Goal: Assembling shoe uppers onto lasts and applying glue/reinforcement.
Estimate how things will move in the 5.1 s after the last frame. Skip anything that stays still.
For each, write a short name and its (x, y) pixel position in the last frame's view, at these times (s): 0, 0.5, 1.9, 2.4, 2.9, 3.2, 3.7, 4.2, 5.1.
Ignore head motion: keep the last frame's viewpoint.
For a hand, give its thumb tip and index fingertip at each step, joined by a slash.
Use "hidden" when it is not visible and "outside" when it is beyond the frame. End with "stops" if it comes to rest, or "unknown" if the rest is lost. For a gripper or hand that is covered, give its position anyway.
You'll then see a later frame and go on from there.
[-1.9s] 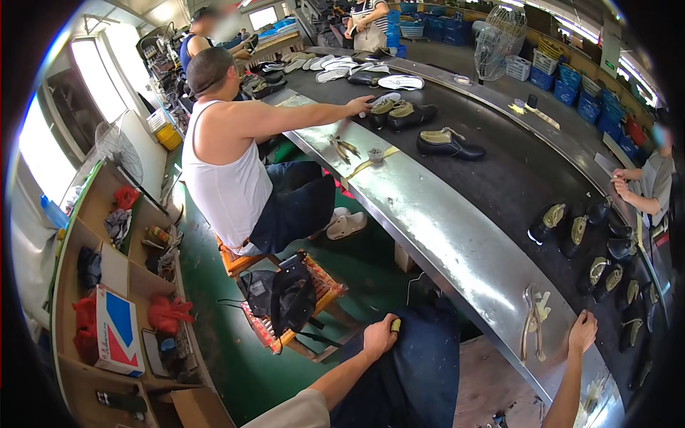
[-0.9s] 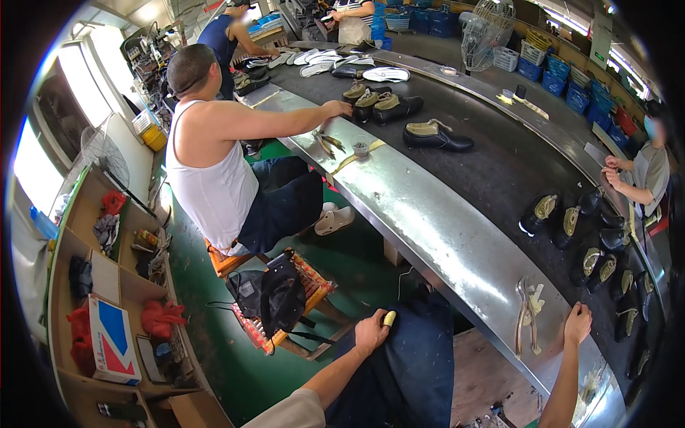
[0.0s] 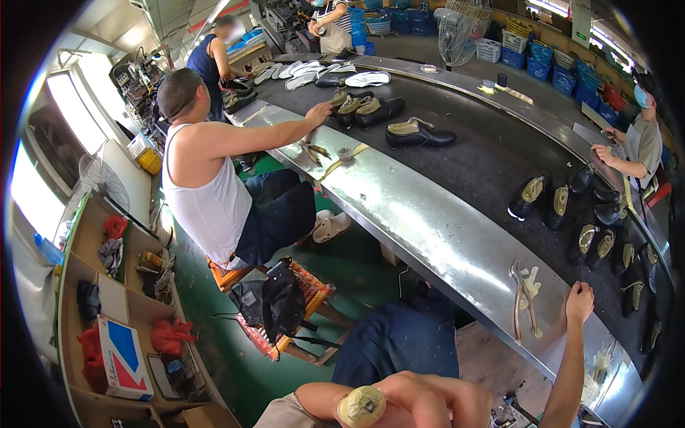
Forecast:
left hand: (355, 411)/outside (332, 411)/outside outside outside outside outside (403, 395)/(455, 398) outside outside

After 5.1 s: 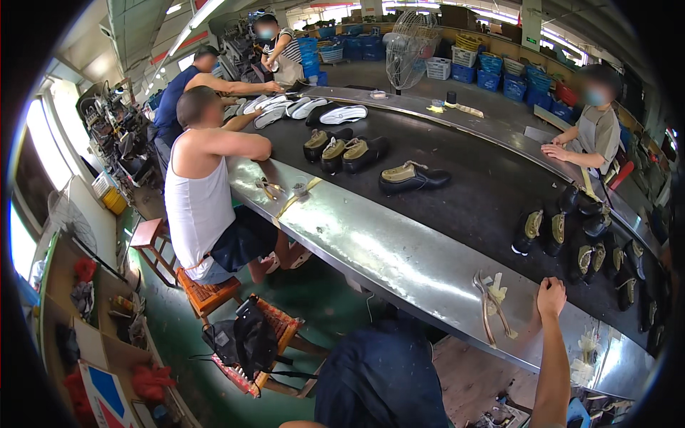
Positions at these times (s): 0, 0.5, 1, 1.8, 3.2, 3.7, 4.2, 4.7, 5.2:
left hand: outside outside outside outside outside outside (393, 347)/(403, 337) (360, 353)/(358, 335) (358, 353)/(358, 335)

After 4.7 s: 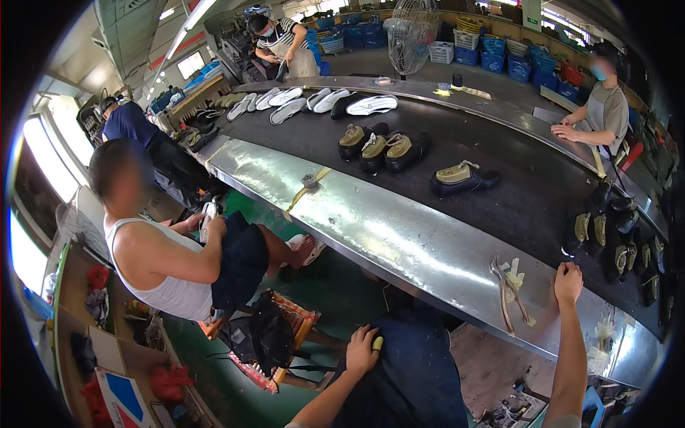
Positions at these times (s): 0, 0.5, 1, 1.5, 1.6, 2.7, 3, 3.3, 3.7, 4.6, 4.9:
left hand: (378, 345)/(376, 328) (376, 346)/(375, 327) (372, 355)/(372, 335) (375, 346)/(376, 329) (374, 346)/(375, 330) (384, 347)/(388, 330) (399, 343)/(403, 327) (423, 333)/(428, 318) (428, 333)/(434, 317) (395, 339)/(405, 324) (423, 334)/(434, 319)
right hand: (562, 265)/(564, 268) (563, 263)/(564, 266) (556, 266)/(558, 268) (563, 268)/(565, 270) (562, 268)/(564, 268) (568, 266)/(569, 266) (569, 266)/(571, 267) (570, 256)/(571, 257) (567, 253)/(567, 256) (571, 281)/(575, 273) (610, 374)/(615, 369)

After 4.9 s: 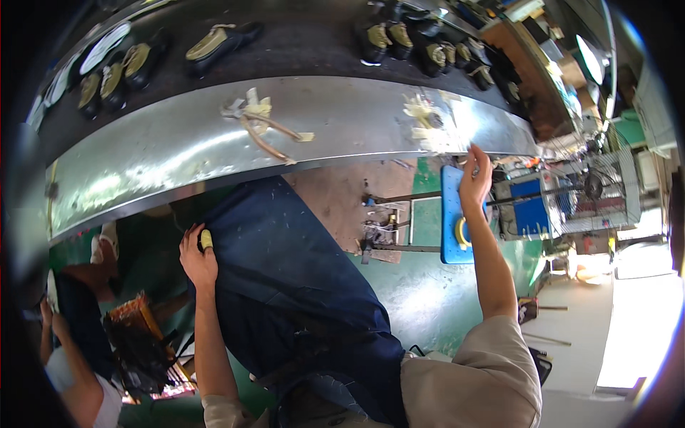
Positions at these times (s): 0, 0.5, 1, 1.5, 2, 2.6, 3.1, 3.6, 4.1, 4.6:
left hand: (203, 248)/(199, 225) (225, 233)/(225, 210) (219, 239)/(218, 217) (219, 240)/(217, 217) (212, 248)/(210, 225) (180, 278)/(174, 263) (191, 303)/(178, 287) (175, 344)/(160, 331) (170, 294)/(160, 280) (139, 256)/(137, 253)
right hand: (468, 156)/(471, 149) (465, 201)/(483, 186) (464, 205)/(482, 189) (463, 208)/(483, 191) (464, 208)/(482, 191) (440, 210)/(454, 187) (412, 198)/(411, 183) (253, 241)/(231, 236) (55, 136)/(56, 131) (70, 96)/(87, 75)

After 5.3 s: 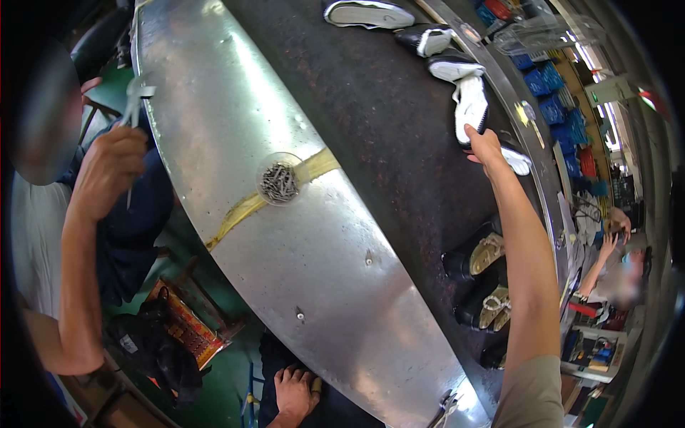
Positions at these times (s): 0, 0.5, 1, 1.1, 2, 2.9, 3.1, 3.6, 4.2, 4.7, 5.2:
black shoe with white insole: (470, 108) (467, 425) outside outside outside outside outside outside outside outside outside
metal lasting pliers: (443, 410) (443, 410) (443, 410) (443, 410) outside outside outside outside outside outside outside
left hand: (314, 388)/(308, 376) outside/(315, 418) outside outside outside outside outside outside outside outside outside
right hand: (464, 124)/(470, 138) outside/(449, 413) outside outside outside outside outside outside outside outside outside

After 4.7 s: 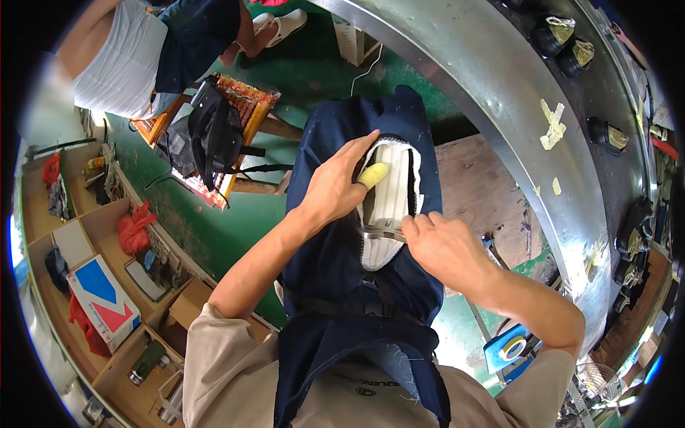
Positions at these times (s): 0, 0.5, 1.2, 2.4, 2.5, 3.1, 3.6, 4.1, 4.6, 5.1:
black shoe with white insole: (387, 201) (381, 186) (386, 186) (391, 175) (388, 179) (393, 188) (386, 173) (436, 202) (380, 187) (400, 184)
metal lasting pliers: (394, 233) (379, 236) (403, 248) (420, 161) (407, 148) (412, 174) (403, 149) (456, 291) (411, 198) (422, 191)
left hand: (372, 173)/(375, 133) (352, 186)/(374, 193) (374, 224)/(351, 183) (377, 158)/(371, 112) (373, 162)/(368, 114) (377, 190)/(370, 146) (375, 173)/(360, 119) (408, 269)/(403, 170) (353, 152)/(371, 145) (376, 172)/(381, 145)
right hand: (419, 245)/(415, 237) (379, 252)/(393, 254) (406, 266)/(413, 271) (421, 186)/(427, 185) (412, 166)/(420, 160) (414, 187)/(427, 182) (403, 168)/(418, 163) (442, 229)/(423, 237) (415, 214)/(416, 207) (415, 211)/(420, 210)

